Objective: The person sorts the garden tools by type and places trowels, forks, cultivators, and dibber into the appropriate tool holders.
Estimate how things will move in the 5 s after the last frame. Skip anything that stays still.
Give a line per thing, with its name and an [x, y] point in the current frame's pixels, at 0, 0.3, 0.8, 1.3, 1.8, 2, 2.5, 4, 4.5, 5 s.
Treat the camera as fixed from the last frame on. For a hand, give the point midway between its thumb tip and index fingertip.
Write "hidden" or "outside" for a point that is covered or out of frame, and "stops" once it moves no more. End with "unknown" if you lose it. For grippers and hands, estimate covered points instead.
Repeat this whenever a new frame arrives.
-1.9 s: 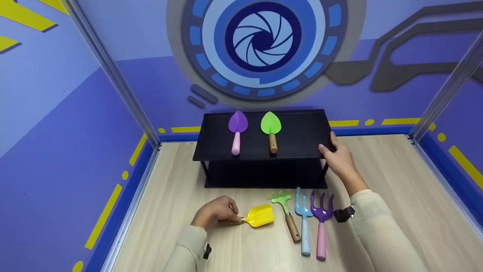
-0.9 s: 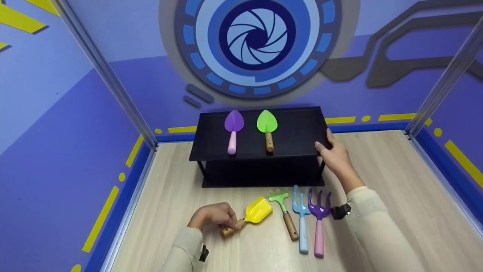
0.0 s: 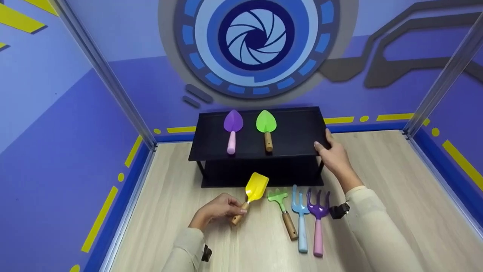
yellow shovel with wooden handle: [251, 196] [251, 195] [250, 194] [254, 195] [259, 194] [260, 195] [263, 193] [275, 181] [281, 172] [285, 167]
left hand: [248, 215] [248, 214] [247, 214] [251, 215] [255, 214] [256, 214] [258, 212] [268, 203] [276, 194] [282, 188]

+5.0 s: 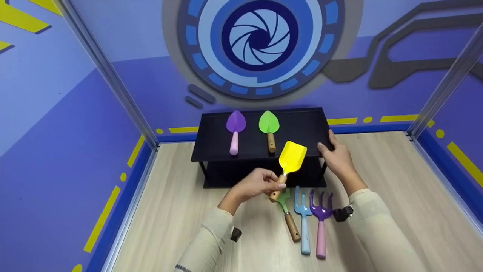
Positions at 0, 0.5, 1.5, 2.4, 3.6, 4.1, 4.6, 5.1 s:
yellow shovel with wooden handle: [288, 168] [291, 165] [290, 154] [294, 149] [295, 140] [295, 136] [296, 133] [297, 131]
left hand: [285, 189] [289, 185] [293, 171] [301, 166] [304, 154] [303, 149] [306, 147] [305, 144]

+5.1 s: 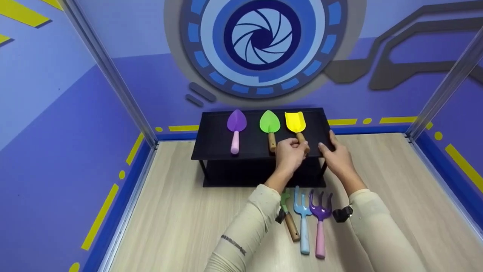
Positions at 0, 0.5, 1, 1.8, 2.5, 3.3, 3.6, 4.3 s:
left hand: [306, 144] [305, 144] [305, 145] [300, 162] [269, 175] [205, 172] [193, 156] [206, 153]
right hand: [328, 139] [328, 139] [328, 138] [328, 139] [332, 159] [336, 178] [336, 191] [337, 231]

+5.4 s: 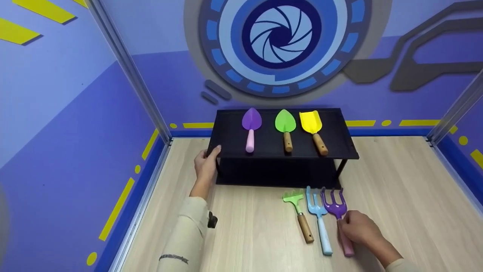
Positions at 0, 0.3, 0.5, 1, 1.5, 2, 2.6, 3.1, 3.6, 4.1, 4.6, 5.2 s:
purple garden fork with pink handle: [340, 220] [341, 218] [341, 219] [339, 214] [341, 202] [339, 187] [335, 185] [331, 186] [328, 186] [322, 186] [320, 184] [321, 179]
right hand: [344, 226] [347, 229] [348, 236] [349, 229] [352, 220] [347, 202] [343, 199] [341, 199] [336, 202] [329, 203] [327, 201] [327, 197]

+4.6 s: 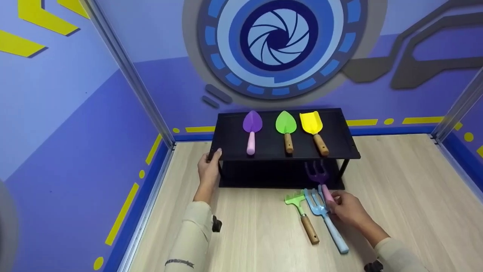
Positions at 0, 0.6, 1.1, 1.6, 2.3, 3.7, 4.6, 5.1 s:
purple garden fork with pink handle: [323, 185] [324, 180] [325, 175] [324, 171] [319, 167] [317, 163] stops
right hand: [331, 202] [331, 198] [329, 193] [329, 191] [325, 188] [321, 185] [324, 185] [330, 199]

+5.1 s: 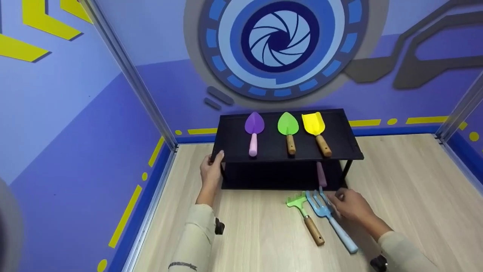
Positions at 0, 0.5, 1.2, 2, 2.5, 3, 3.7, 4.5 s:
light blue garden fork: [331, 218] [331, 218] [327, 217] [315, 215] [317, 214] [317, 208] [309, 197] [304, 195]
right hand: [333, 200] [337, 221] [336, 235] [327, 233] [329, 231] [327, 224] [320, 212] [312, 210]

